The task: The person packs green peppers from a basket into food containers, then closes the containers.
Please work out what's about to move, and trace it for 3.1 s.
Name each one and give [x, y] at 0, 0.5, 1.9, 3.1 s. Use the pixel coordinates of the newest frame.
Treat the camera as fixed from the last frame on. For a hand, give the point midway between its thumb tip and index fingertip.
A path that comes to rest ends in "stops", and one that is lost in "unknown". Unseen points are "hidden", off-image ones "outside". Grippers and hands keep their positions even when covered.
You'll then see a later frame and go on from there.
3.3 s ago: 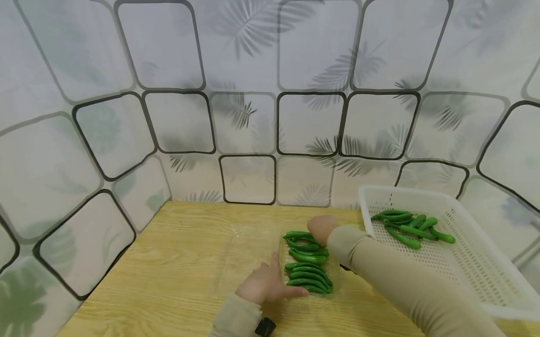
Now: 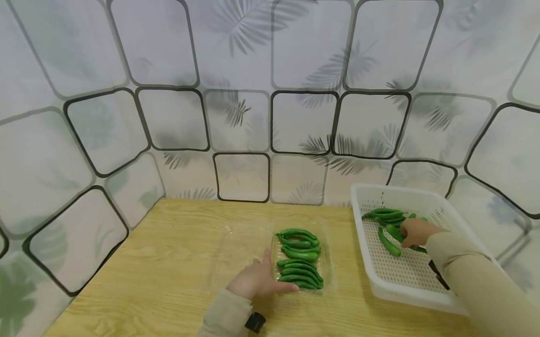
green pepper: [397, 234] [390, 226] [302, 207] [293, 235]
right hand: [403, 244] [391, 232] [306, 214] [300, 240]

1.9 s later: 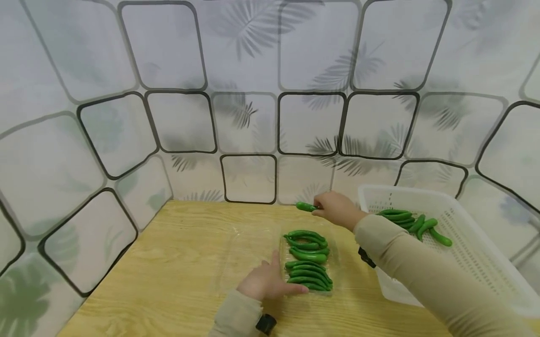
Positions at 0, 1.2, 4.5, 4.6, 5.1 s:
green pepper: [310, 208] [301, 236] stops
curved green pepper: [398, 245] [398, 245] [395, 235] [395, 232] [393, 219]
right hand: [314, 215] [308, 241] [392, 232] [393, 231] [394, 220]

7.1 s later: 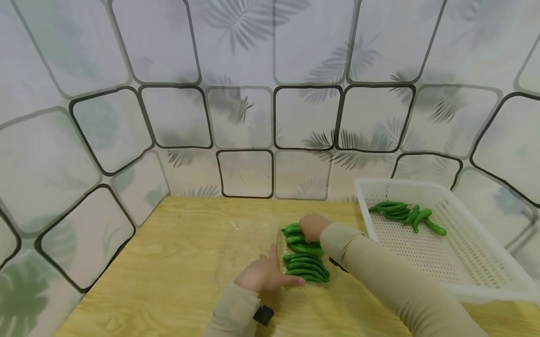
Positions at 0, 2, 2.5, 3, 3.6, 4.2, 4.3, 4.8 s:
dark green pepper: [420, 217] hidden hidden [417, 229] [377, 215] [312, 235] [306, 237] [300, 242]

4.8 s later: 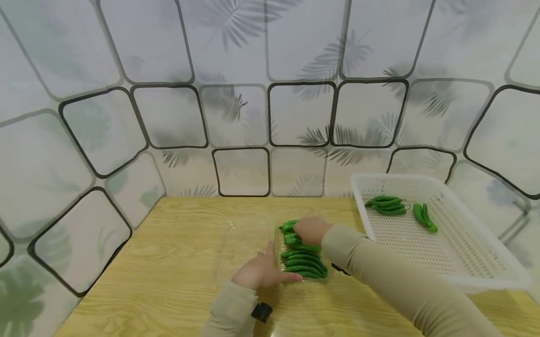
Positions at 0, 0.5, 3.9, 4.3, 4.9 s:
tapered green pepper: [419, 214] [419, 214] hidden hidden [385, 210]

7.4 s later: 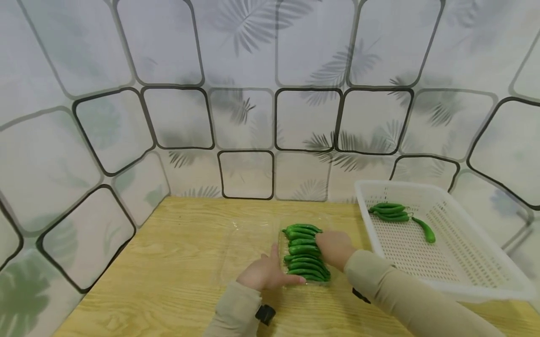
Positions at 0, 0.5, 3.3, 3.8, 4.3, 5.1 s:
long-stemmed green pepper: [426, 229] [426, 229] hidden hidden [370, 206] [303, 249]

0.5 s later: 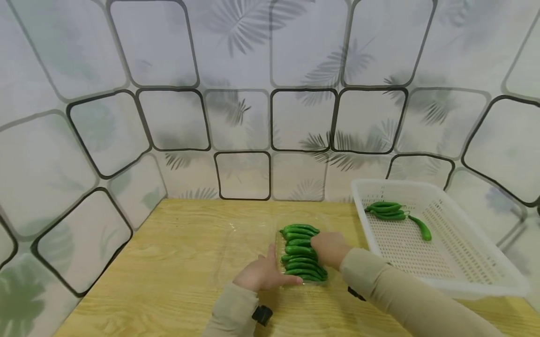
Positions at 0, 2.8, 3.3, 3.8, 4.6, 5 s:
long-stemmed green pepper: [423, 227] hidden hidden [366, 205] [300, 249] [300, 250]

